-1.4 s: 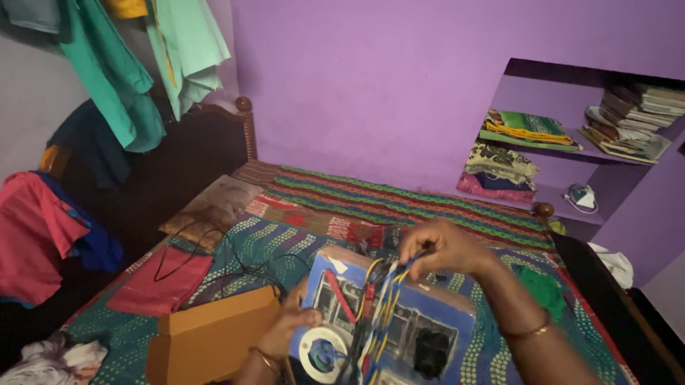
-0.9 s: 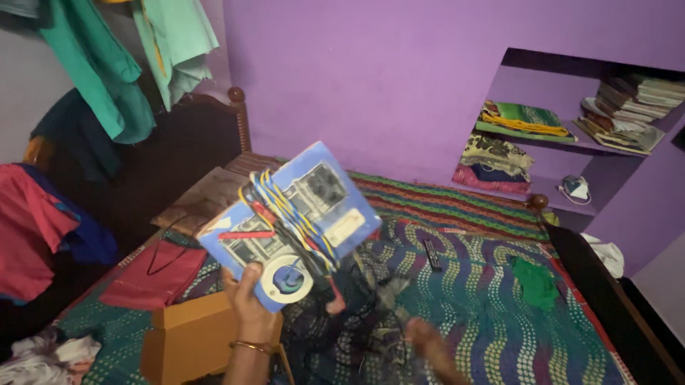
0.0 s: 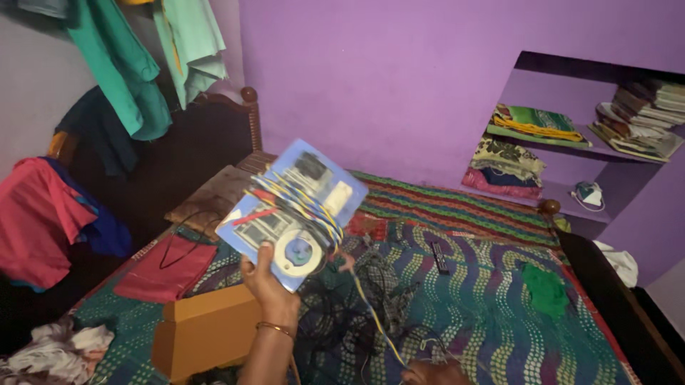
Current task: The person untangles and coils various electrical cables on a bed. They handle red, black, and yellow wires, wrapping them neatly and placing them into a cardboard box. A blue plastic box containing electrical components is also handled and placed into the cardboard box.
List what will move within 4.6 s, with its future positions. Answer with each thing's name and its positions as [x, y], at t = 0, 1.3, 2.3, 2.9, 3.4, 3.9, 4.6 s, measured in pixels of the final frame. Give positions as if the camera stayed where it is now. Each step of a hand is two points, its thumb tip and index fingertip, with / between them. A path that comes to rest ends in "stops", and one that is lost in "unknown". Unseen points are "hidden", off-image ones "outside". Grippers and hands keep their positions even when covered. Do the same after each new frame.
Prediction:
blue switch box wrapped in yellow and blue wire: [292, 214] [322, 276] [379, 298] [317, 230] [404, 315] [400, 316] [334, 251]
left hand: [269, 244]/[259, 234] [300, 294]/[278, 259] [351, 307]/[335, 266] [313, 263]/[276, 243] [346, 326]/[350, 279] [332, 331]/[341, 280] [309, 278]/[279, 252]
right hand: [410, 366]/[419, 366] [429, 291]/[440, 278] [420, 262]/[424, 249] [413, 342]/[409, 349] [414, 267]/[415, 261] [420, 271]/[404, 253] [397, 333]/[392, 329]

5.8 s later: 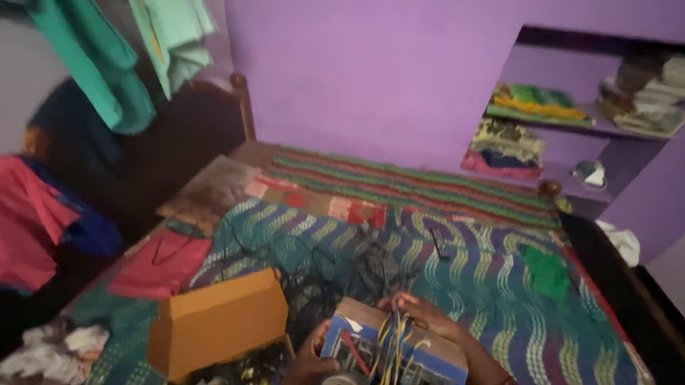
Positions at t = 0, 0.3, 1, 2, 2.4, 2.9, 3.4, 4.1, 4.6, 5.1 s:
blue switch box wrapped in yellow and blue wire: [394, 348] outside outside outside outside outside outside outside outside outside
left hand: [335, 361]/[341, 319] outside outside outside outside outside outside outside outside outside
right hand: [402, 300]/[388, 306] [412, 382]/outside outside outside outside outside outside outside outside outside

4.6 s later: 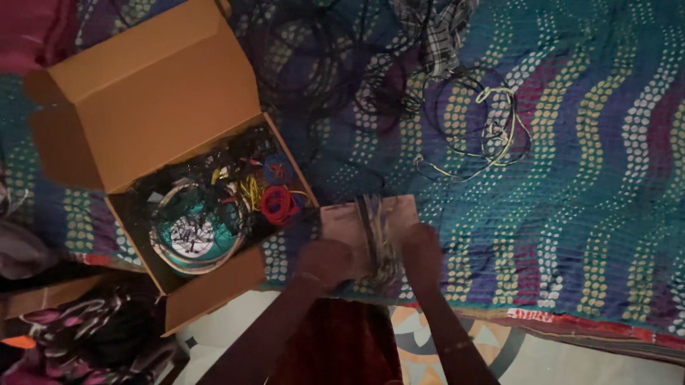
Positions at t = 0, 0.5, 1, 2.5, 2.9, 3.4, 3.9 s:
blue switch box wrapped in yellow and blue wire: [370, 240] [390, 232] [389, 239] [388, 211] [386, 213] [383, 219] [380, 219]
left hand: [349, 263]/[342, 263] [426, 255]/[416, 257] [399, 268]/[412, 245] [378, 220]/[385, 206] [378, 215]/[378, 212] [369, 228]/[361, 226] [377, 217]/[367, 216]
right hand: [404, 240]/[406, 232] [408, 252]/[408, 241] [423, 244]/[418, 245] [378, 225]/[391, 225] [384, 224]/[393, 217] [383, 230]/[392, 217] [376, 239]/[388, 216]

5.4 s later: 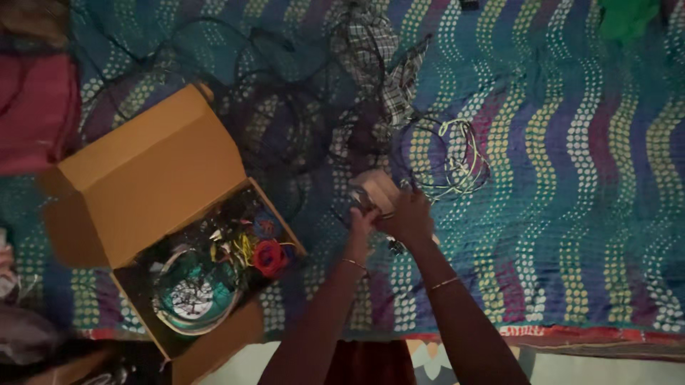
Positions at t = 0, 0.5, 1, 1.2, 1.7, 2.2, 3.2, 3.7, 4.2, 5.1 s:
blue switch box wrapped in yellow and blue wire: [383, 203] [414, 192] [331, 192] [251, 201] [99, 267] [78, 313] [95, 305] [95, 305] [95, 305] hidden
open cardboard box of wires: [177, 225] [177, 225] [177, 225] [192, 220] [183, 206] [173, 206] [146, 221] [155, 225] stops
small black cable bundle: [359, 137] [359, 137] [359, 137] [359, 137] [359, 137] [359, 137] [359, 137] [359, 137] [367, 141] [354, 165]
left hand: [354, 211]/[376, 212] [359, 225]/[356, 227] [191, 251]/[178, 263] [183, 291]/[172, 294] [138, 288]/[152, 274] [78, 352]/[70, 341] [198, 277]/[166, 304] [317, 234]/[269, 232] [357, 214]/[321, 206] [378, 206]/[367, 159]
right hand: [372, 225]/[404, 191] [427, 208]/[436, 199] [383, 199]/[360, 189] [309, 203]/[287, 201] [158, 259]/[145, 259] [117, 286]/[119, 289] [284, 229]/[294, 217] [356, 214]/[362, 194] [369, 167]/[391, 138] [362, 283]/[354, 259]

